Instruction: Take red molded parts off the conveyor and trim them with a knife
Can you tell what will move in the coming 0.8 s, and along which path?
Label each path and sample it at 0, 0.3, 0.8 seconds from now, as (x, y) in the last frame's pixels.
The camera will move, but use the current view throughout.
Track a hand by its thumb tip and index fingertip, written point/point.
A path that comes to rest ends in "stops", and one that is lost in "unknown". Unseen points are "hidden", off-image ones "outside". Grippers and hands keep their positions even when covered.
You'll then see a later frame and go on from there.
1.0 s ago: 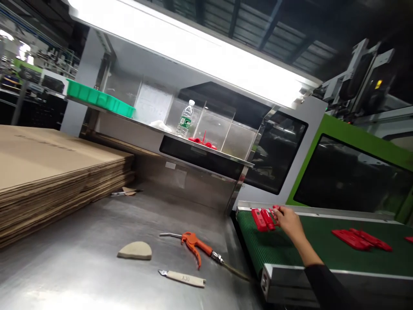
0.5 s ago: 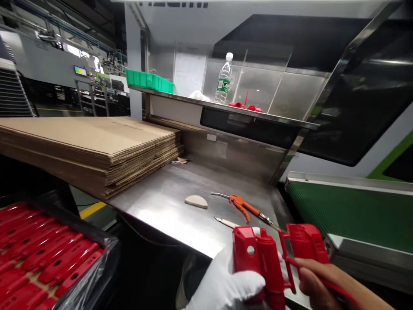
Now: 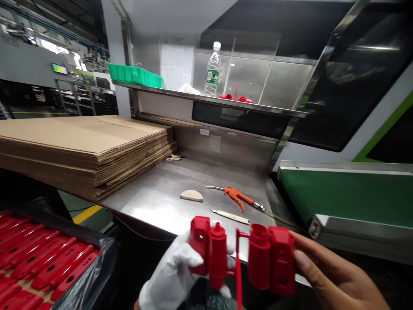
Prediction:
red molded plastic housing: (208, 250) (198, 242) (219, 237)
red molded plastic housing: (272, 259) (251, 249) (267, 241)
thin red plastic sprue: (238, 263) (220, 243) (242, 233)
left hand: (203, 263)/(219, 240) (194, 242)/(200, 243) (209, 224)/(224, 220)

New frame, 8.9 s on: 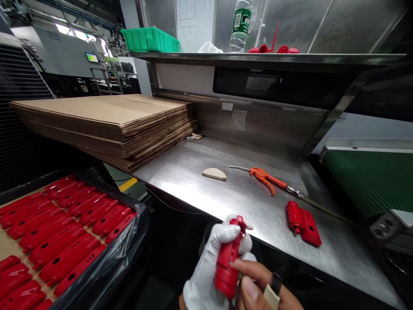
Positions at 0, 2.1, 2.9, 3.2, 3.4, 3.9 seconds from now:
red molded plastic housing: (230, 257) (223, 249) (220, 233) (219, 236) (220, 236) (223, 243)
beige-handled trimming knife: hidden (268, 234) (259, 205) stops
left hand: (232, 226)/(238, 228) (205, 208)/(242, 221) (203, 209)/(220, 204) (204, 202)/(225, 200) (203, 203)/(227, 201) (197, 205)/(240, 207)

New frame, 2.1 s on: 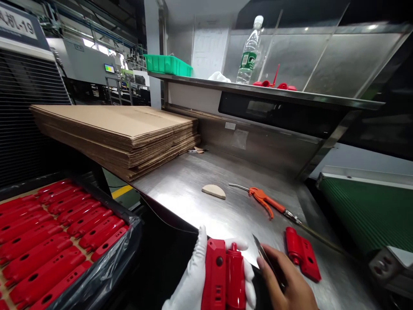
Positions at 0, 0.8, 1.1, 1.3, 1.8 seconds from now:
red molded plastic housing: (223, 277) (220, 258) (220, 262) (221, 262) (225, 271)
beige-handled trimming knife: (270, 263) (260, 228) stops
left hand: (207, 228)/(244, 247) (204, 229)/(222, 225) (206, 222)/(227, 222) (205, 223)/(230, 223) (200, 225)/(243, 231)
right hand: (260, 259)/(259, 246) (247, 218)/(246, 213) (248, 219)/(247, 210) stops

